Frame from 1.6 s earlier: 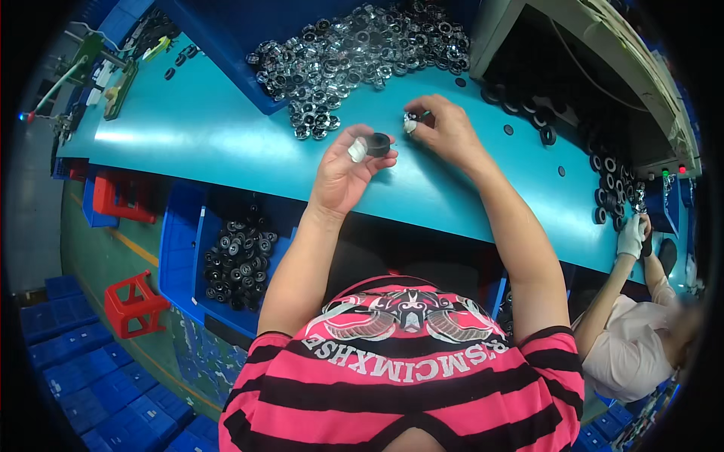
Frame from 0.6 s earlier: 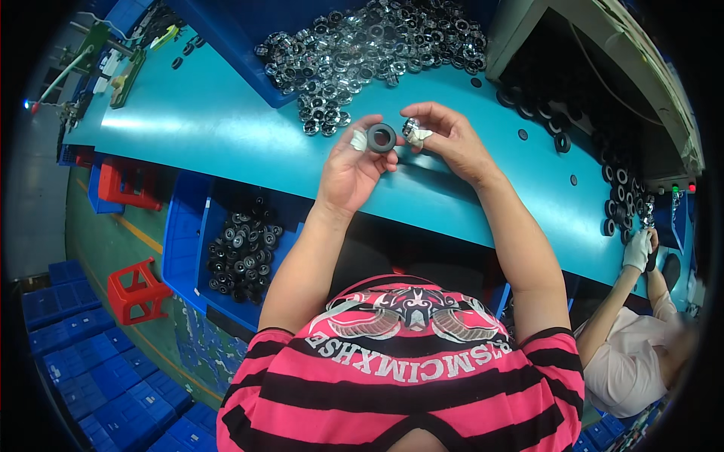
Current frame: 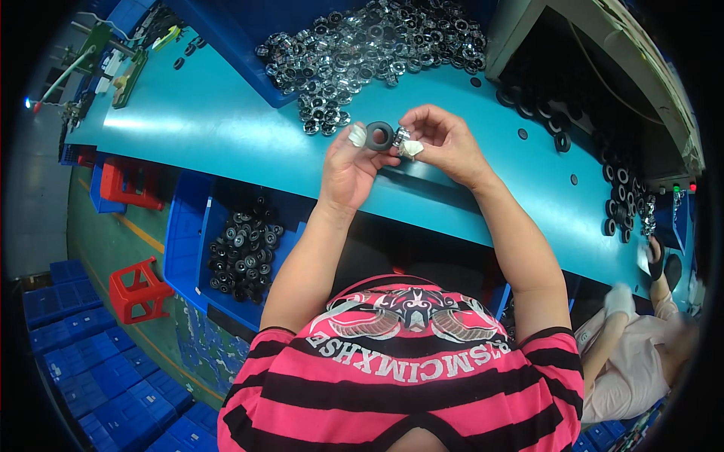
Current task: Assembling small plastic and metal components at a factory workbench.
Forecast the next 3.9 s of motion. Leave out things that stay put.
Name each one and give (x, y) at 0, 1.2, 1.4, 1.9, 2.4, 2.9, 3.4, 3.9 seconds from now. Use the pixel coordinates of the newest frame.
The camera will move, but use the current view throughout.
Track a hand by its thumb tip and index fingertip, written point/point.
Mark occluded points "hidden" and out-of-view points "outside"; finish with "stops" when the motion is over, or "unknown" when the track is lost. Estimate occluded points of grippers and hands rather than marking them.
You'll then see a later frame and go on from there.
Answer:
chrome wheel hub: (400, 137) (387, 144) (386, 140) (388, 137) (395, 134) (387, 140) stops
left hand: (354, 128)/(374, 125) (382, 141)/(386, 126) (383, 141)/(388, 123) (382, 137)/(380, 117) (375, 135)/(379, 120) (385, 138)/(384, 122) (383, 136)/(387, 124) (387, 130)/(389, 119)

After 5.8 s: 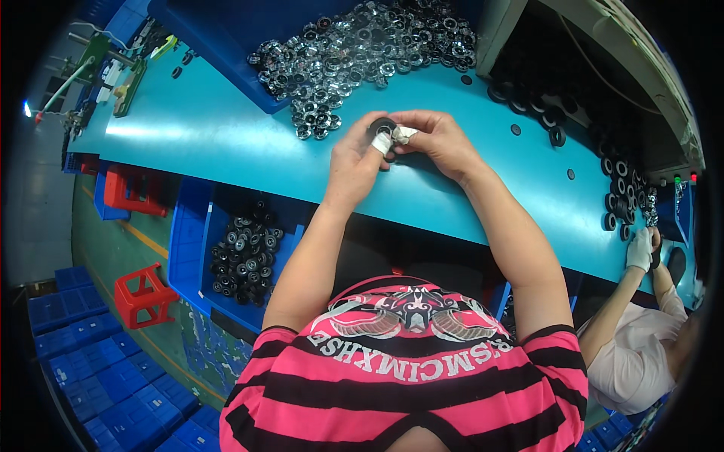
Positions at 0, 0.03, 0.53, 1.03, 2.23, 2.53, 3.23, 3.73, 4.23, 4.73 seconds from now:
black rubber toy tire: (382, 130) (381, 131) (381, 132) (391, 134) (285, 211) hidden hidden hidden hidden hidden
chrome wheel hub: (385, 132) (384, 133) (386, 136) (391, 134) (285, 210) hidden hidden hidden hidden hidden
black rubber toy tire: hidden hidden hidden hidden hidden (560, 134) (327, 182) (331, 183) (362, 152) (370, 132)
chrome wheel hub: hidden hidden hidden hidden hidden hidden hidden (343, 118) (398, 120) (405, 126)
left hand: (386, 141)/(385, 119) (385, 140)/(385, 120) (383, 135)/(381, 119) (391, 147)/(392, 115) (292, 212)/(274, 186) (235, 256)/(220, 237) (349, 193)/(326, 166) (355, 195)/(330, 167) (333, 140)/(370, 129) (343, 124)/(372, 122)
right hand: (398, 135)/(389, 126) (397, 135)/(389, 126) (395, 135)/(389, 124) (397, 133)/(391, 126) (547, 141)/(568, 122) (543, 134)/(552, 121) (348, 132)/(340, 107) (342, 131)/(340, 109) (396, 130)/(395, 112) (405, 135)/(402, 119)

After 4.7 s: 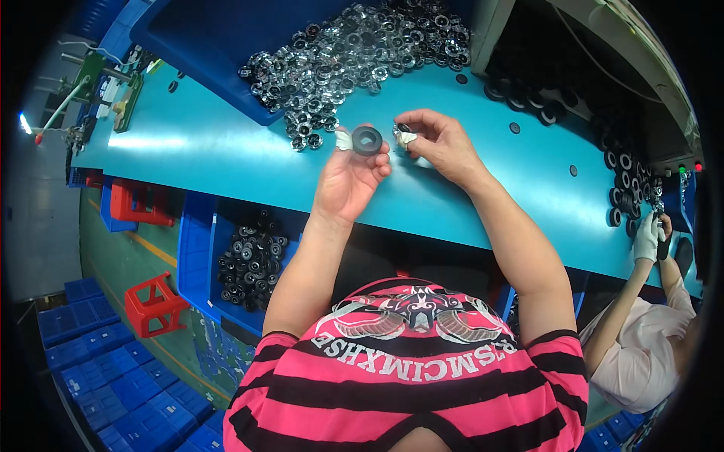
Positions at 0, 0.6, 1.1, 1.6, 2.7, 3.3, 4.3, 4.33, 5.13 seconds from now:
black rubber toy tire: (365, 140) (368, 131) (369, 134) (372, 137) (381, 138) (382, 136) (374, 141) (374, 142) (381, 138)
chrome wheel hub: (402, 131) (399, 132) (407, 129) (392, 141) (385, 142) (390, 141) (381, 145) (381, 146) (384, 142)
left hand: (338, 133)/(367, 130) (342, 124)/(372, 127) (340, 127)/(370, 126) (348, 132)/(372, 122) (386, 146)/(387, 124) (381, 143)/(386, 119) (381, 144)/(380, 127) (381, 145)/(381, 128) (387, 139)/(389, 125)
right hand: (401, 141)/(398, 124) (400, 143)/(400, 123) (402, 141)/(404, 119) (391, 154)/(392, 132) (396, 149)/(387, 136) (397, 149)/(394, 130) (394, 151)/(387, 124) (395, 151)/(387, 124) (397, 149)/(387, 131)

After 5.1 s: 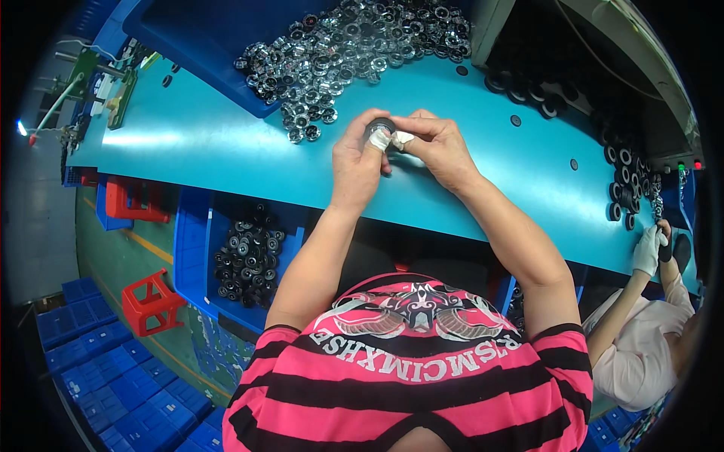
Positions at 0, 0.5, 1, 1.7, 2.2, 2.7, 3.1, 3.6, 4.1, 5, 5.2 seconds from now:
black rubber toy tire: (380, 130) (379, 128) (380, 129) (395, 126) (395, 126) (399, 129) (400, 135) (385, 127) (383, 131) (391, 135) (389, 133)
chrome wheel hub: (384, 133) (383, 130) (383, 133) (395, 126) (395, 127) (399, 131) (393, 129) (386, 128) (387, 134) (395, 135) (389, 133)
left hand: (387, 131)/(388, 116) (383, 129)/(388, 115) (383, 127)/(388, 117) (394, 146)/(391, 107) (395, 146)/(391, 111) (400, 146)/(399, 112) (393, 145)/(402, 116) (393, 138)/(387, 111) (388, 138)/(382, 118) (401, 153)/(394, 121) (401, 150)/(390, 118)

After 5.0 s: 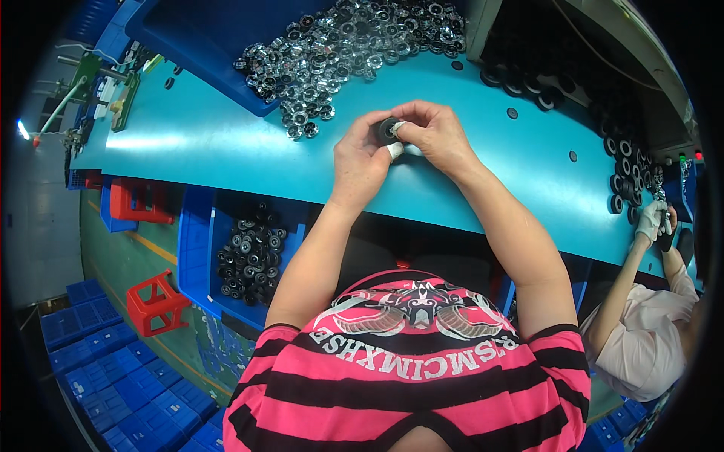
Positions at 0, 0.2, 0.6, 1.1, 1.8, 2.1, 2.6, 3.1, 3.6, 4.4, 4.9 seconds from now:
black rubber toy tire: (388, 130) (386, 127) (385, 127) (378, 134) (348, 146) (233, 251) hidden hidden hidden hidden hidden
chrome wheel hub: (391, 130) (386, 127) (385, 127) (378, 134) (349, 146) (233, 250) hidden hidden hidden hidden hidden
black rubber toy tire: hidden hidden hidden hidden hidden (552, 84) (497, 108) (317, 187) (343, 180) (373, 125) (378, 127)
chrome wheel hub: hidden hidden hidden hidden hidden hidden hidden (329, 110) (374, 109) (400, 123) (396, 121)
left hand: (398, 147)/(390, 115) (397, 144)/(386, 113) (398, 144)/(382, 110) (391, 143)/(377, 120) (369, 154)/(345, 128) (226, 244)/(203, 239) (349, 177)/(352, 152) (291, 183)/(317, 162) (316, 171)/(347, 152) (355, 120)/(374, 106) (366, 125)/(377, 110)
right hand: (397, 130)/(393, 118) (399, 126)/(391, 116) (400, 127)/(390, 118) (393, 134)/(388, 131) (417, 119)/(412, 117) (542, 89)/(552, 76) (486, 126)/(494, 84) (339, 124)/(329, 103) (374, 119)/(373, 102) (401, 134)/(398, 114) (393, 134)/(392, 113)

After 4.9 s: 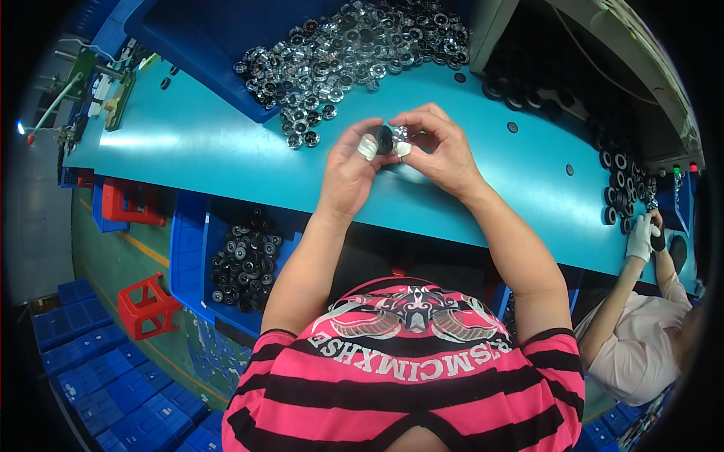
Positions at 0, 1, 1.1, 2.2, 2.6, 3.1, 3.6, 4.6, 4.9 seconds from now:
black rubber toy tire: (381, 139) (381, 142) (382, 142) (379, 147) (372, 146) (377, 143) (378, 136) (393, 148) (391, 146)
chrome wheel hub: (399, 134) (389, 146) (389, 146) (382, 152) (376, 149) (381, 146) (378, 138) (395, 147) (392, 146)
left hand: (369, 137)/(380, 122) (374, 143)/(388, 128) (378, 144)/(389, 129) (386, 148)/(387, 129) (379, 142)/(379, 128) (386, 142)/(386, 128) (386, 144)/(380, 118) (397, 161)/(400, 130) (397, 159)/(397, 125)
right hand: (396, 148)/(396, 126) (399, 155)/(402, 149) (399, 156)/(402, 148) (393, 155)/(388, 137) (388, 158)/(383, 141) (395, 155)/(388, 135) (396, 147)/(387, 132) (400, 147)/(394, 138) (398, 145)/(393, 138)

